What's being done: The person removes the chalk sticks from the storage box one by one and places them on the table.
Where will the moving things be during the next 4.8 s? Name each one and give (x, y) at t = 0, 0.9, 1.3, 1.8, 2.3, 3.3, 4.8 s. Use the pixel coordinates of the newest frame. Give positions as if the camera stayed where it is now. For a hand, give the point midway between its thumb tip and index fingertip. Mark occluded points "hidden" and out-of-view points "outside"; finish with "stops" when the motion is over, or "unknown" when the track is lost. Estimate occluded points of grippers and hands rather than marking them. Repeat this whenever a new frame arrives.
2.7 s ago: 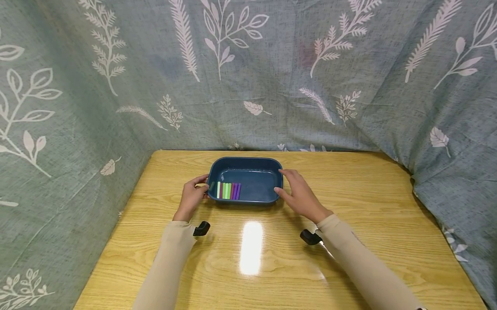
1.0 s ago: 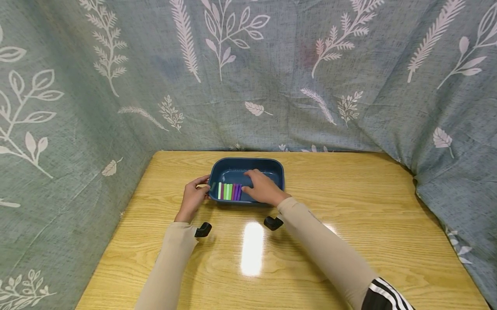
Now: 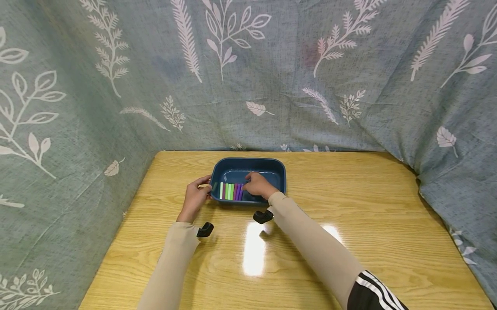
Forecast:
purple chalk stick: (241, 192) (241, 192) (241, 188) (245, 185) (254, 180) (290, 175) (305, 191)
right hand: (237, 184) (235, 188) (235, 188) (240, 179) (249, 173) (285, 168) (290, 169)

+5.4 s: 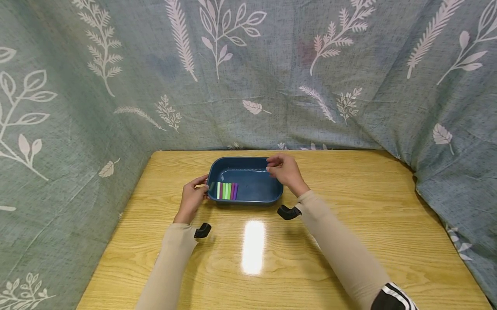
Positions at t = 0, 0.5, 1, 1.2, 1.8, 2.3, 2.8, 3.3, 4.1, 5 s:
purple chalk stick: (236, 191) (236, 191) (236, 191) (236, 191) (236, 191) (235, 189) (241, 181) (258, 178) (293, 175) (310, 188)
right hand: (262, 165) (243, 172) (235, 178) (234, 181) (230, 187) (230, 189) (234, 181) (252, 171) (288, 167) (305, 181)

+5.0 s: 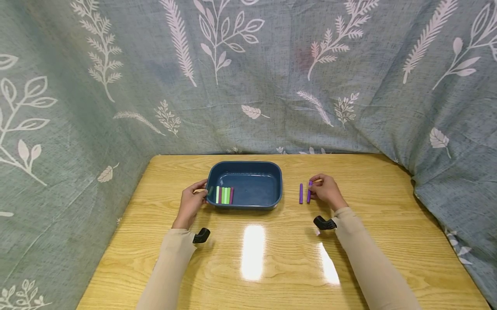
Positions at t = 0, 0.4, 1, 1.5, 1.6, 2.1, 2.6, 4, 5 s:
magenta chalk stick: (232, 195) (232, 195) (232, 195) (232, 195) (232, 195) (232, 195) (232, 195) (251, 182) (310, 184)
right hand: (304, 186) (304, 185) (280, 170) (247, 176) (243, 177) (231, 185) (226, 191) (245, 175) (306, 177)

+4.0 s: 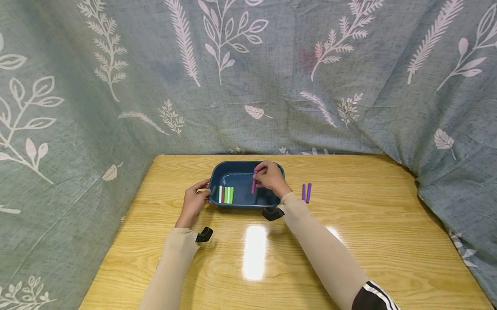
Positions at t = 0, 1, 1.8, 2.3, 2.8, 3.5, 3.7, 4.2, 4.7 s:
magenta chalk stick: (254, 182) (313, 185) (311, 193) stops
right hand: (248, 175) (308, 177) (298, 175) (264, 173) (242, 180) (228, 189) stops

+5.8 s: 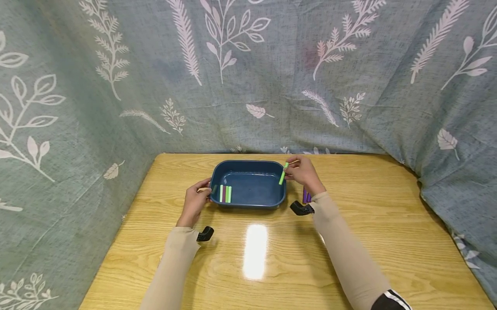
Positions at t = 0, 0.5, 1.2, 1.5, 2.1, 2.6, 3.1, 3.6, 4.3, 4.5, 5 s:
bright green chalk stick: (284, 173) (310, 185) (315, 194) stops
pale green chalk stick: (230, 195) (230, 195) (230, 195) (230, 195) (230, 195) (230, 195) (230, 195) (230, 192) (238, 188) (247, 182) (276, 174)
right hand: (279, 166) (306, 177) (311, 180) (291, 171) (251, 176) (231, 183) (225, 189) (223, 192) (231, 181) (240, 175) (271, 167)

